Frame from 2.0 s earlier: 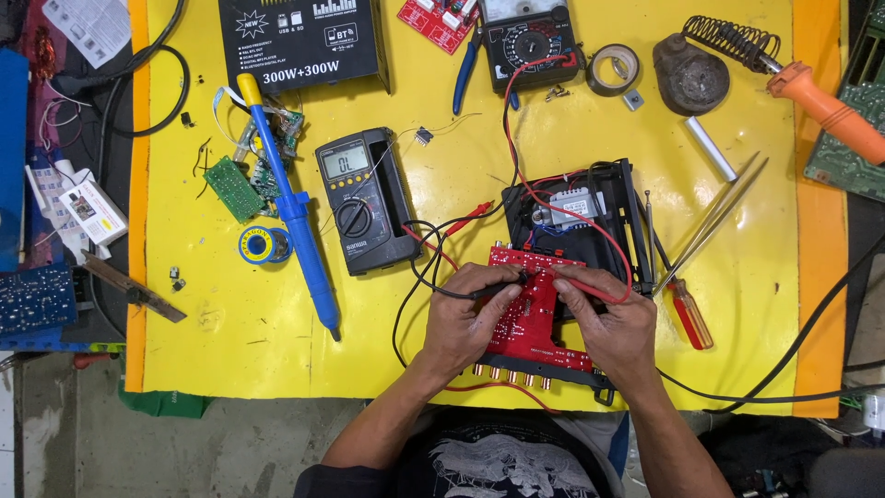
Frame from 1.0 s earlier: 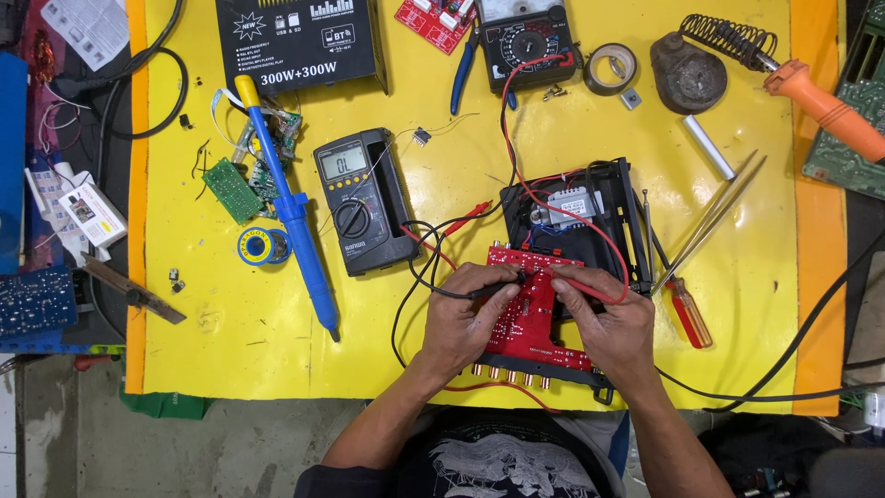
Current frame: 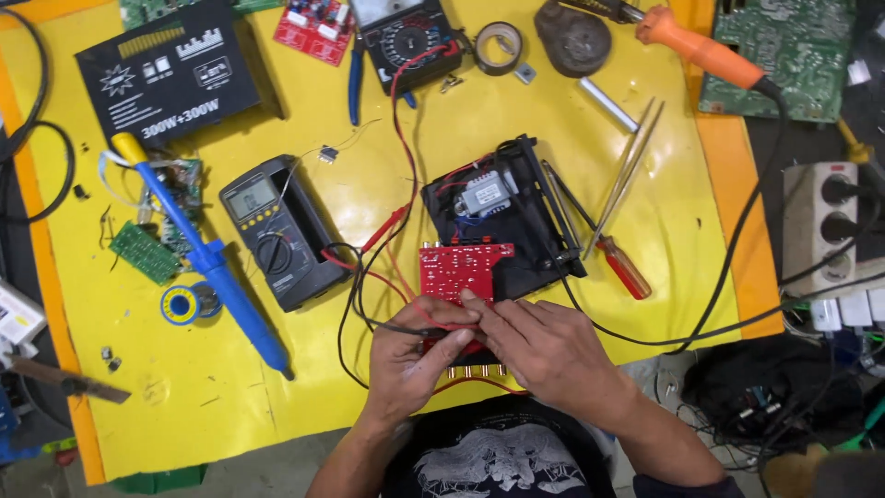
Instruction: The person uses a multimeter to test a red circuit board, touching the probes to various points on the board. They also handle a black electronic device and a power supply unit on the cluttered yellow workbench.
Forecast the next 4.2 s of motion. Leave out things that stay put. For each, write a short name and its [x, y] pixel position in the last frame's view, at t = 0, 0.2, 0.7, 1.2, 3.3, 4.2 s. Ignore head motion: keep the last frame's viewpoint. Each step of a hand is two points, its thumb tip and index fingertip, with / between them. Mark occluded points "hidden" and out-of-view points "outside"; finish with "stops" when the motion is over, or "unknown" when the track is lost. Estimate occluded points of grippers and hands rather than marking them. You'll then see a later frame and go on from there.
black multimeter probe: [434, 333] [388, 307] [373, 302] [376, 301] [357, 322] [417, 313]
red multimeter probe: [445, 325] [415, 299] [400, 293] [405, 292] [380, 312] [529, 254]
left hand: [469, 330]/[475, 319] [408, 303]/[415, 294] [389, 296]/[396, 285] [393, 295]/[398, 286] [381, 318]/[386, 306] [442, 306]/[443, 287]
right hand: [483, 332]/[466, 302] [701, 306]/[684, 304] [855, 243]/[861, 220] [857, 239]/[864, 229] [739, 286]/[759, 277] [507, 272]/[506, 257]

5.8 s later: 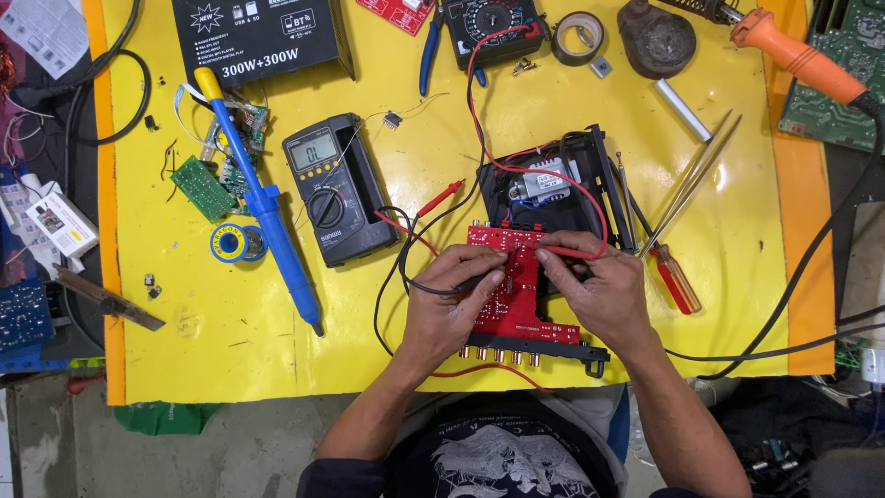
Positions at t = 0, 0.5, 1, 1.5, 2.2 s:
black multimeter probe: [474, 279] [446, 274] stops
red multimeter probe: [570, 252] [574, 253] [568, 266] [550, 269] [550, 270]
left hand: [501, 274]/[506, 259] [468, 267]/[472, 254] stops
right hand: [543, 255]/[542, 238] [550, 256]/[550, 238] [542, 268]/[537, 249] [529, 272]/[524, 255] [529, 274]/[522, 256]

